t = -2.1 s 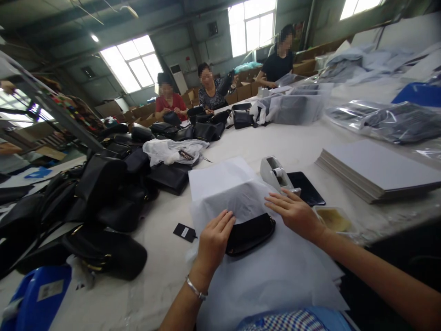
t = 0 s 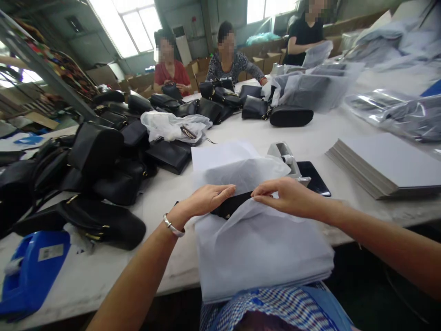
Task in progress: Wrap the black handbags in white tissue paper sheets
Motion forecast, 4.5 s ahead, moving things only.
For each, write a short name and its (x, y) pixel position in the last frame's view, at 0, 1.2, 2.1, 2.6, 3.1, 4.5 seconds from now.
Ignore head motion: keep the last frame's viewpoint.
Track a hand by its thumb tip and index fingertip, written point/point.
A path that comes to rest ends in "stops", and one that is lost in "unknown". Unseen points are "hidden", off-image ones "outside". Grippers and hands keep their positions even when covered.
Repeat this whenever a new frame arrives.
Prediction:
white tissue paper sheet: (241, 191) (243, 182) (240, 185) (237, 185) (237, 185) (241, 186)
left hand: (235, 189)/(238, 192) (229, 178)/(227, 185) (229, 176)/(226, 184) (224, 178)/(226, 181) (219, 176)/(220, 176) (238, 189)/(243, 178)
right hand: (256, 198)/(253, 199) (270, 163)/(267, 162) (267, 168)/(265, 150) (245, 172)/(249, 173) (242, 171)/(248, 170) (247, 166)/(249, 161)

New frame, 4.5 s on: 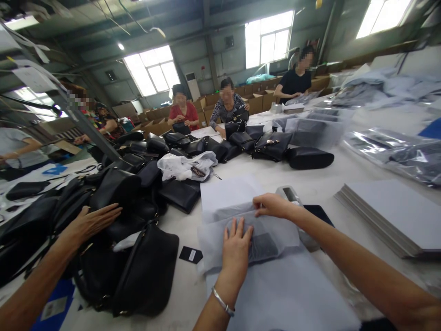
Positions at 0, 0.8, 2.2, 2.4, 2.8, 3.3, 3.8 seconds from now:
right hand: (256, 215)/(258, 209) (282, 210)/(278, 197) (331, 238)/(323, 238) (327, 250)/(319, 252) (327, 246)/(326, 254) (313, 222)/(308, 225) (256, 214)/(261, 209)

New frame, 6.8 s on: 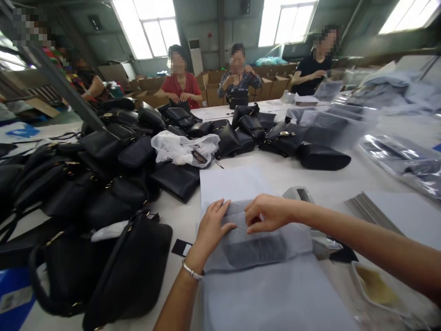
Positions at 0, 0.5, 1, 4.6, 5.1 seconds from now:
black handbag with oval base: (324, 157) (324, 157) (324, 157) (310, 166) hidden
left hand: (233, 225)/(230, 201) (228, 218)/(224, 195) (223, 213)/(223, 197) unknown
right hand: (251, 232)/(253, 231) (233, 222)/(235, 211) (253, 196)/(253, 193) (324, 157)/(330, 163) unknown

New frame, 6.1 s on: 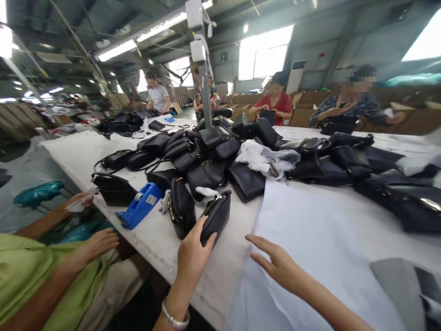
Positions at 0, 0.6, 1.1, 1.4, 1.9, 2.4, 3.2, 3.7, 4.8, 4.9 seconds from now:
black handbag with hang tag: (216, 217) (210, 201) (320, 261) (341, 291) (313, 263) (302, 256) (301, 249) (303, 250) (306, 262) (307, 261)
left hand: (211, 230)/(205, 216) (193, 218)/(186, 207) (290, 293)/(301, 277) (265, 239)/(300, 242) (259, 234)/(248, 219) (246, 241)/(236, 220) (307, 282)/(318, 263) (306, 282)/(318, 262) (301, 284)/(315, 263) (303, 285)/(315, 263)
right hand: (251, 251)/(244, 235) (260, 323)/(252, 287) (372, 301)/(356, 281) (393, 305)/(371, 292) (359, 252)/(344, 250) (345, 273)/(352, 258) outside outside (311, 202)/(307, 199) (312, 200)/(308, 198)

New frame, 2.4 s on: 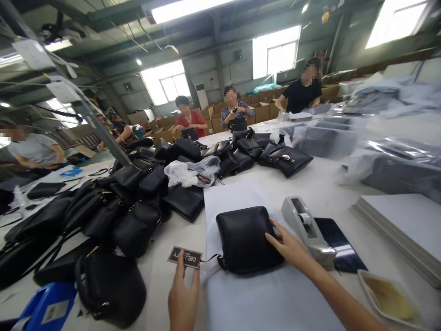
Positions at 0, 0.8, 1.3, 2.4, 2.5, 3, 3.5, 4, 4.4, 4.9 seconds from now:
white tissue paper sheet: (262, 280) (262, 280) (262, 280) (262, 280) (262, 280) (262, 280) (232, 200) (240, 195) (238, 222) (239, 211)
left hand: (195, 266)/(181, 251) (251, 262)/(250, 240) (251, 262)/(250, 239) (252, 265)/(250, 241) (253, 265)/(251, 241) (243, 258)/(246, 238) (241, 251)/(241, 236) (229, 203)/(231, 194) (242, 238)/(246, 233) (214, 228)/(225, 221)
right hand: (267, 234)/(269, 218) (383, 271)/(374, 252) (370, 284)/(358, 273) (239, 190)/(237, 189) (238, 189)/(237, 189) (240, 188)/(240, 182) (240, 184)/(238, 185) (252, 204)/(245, 194) (267, 218)/(263, 221) (272, 200)/(260, 198)

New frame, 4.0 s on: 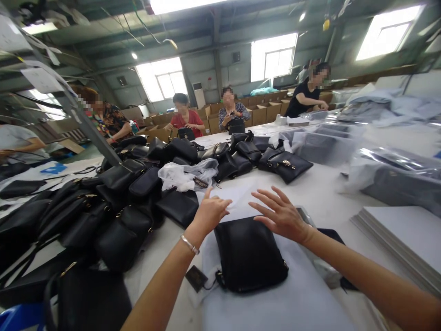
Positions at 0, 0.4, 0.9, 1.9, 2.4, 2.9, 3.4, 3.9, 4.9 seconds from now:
white tissue paper sheet: (241, 202) (238, 230) (240, 219) (254, 226) (252, 224) (250, 235) (246, 232) (248, 233) (254, 267)
left hand: (230, 212)/(232, 203) (244, 253)/(248, 247) (214, 240)/(225, 232) (212, 246)/(220, 234) (210, 244)/(217, 232) (217, 262)/(230, 249) (242, 273)/(243, 255) (254, 290)/(256, 265) (259, 285)/(256, 263)
right hand: (256, 214)/(249, 204) (273, 231)/(268, 233) (276, 210)/(264, 207) (288, 220)/(272, 201) (279, 213)/(273, 212) (284, 224)/(277, 210) (264, 261)/(254, 259) (293, 322)/(280, 305) (283, 308)/(284, 306)

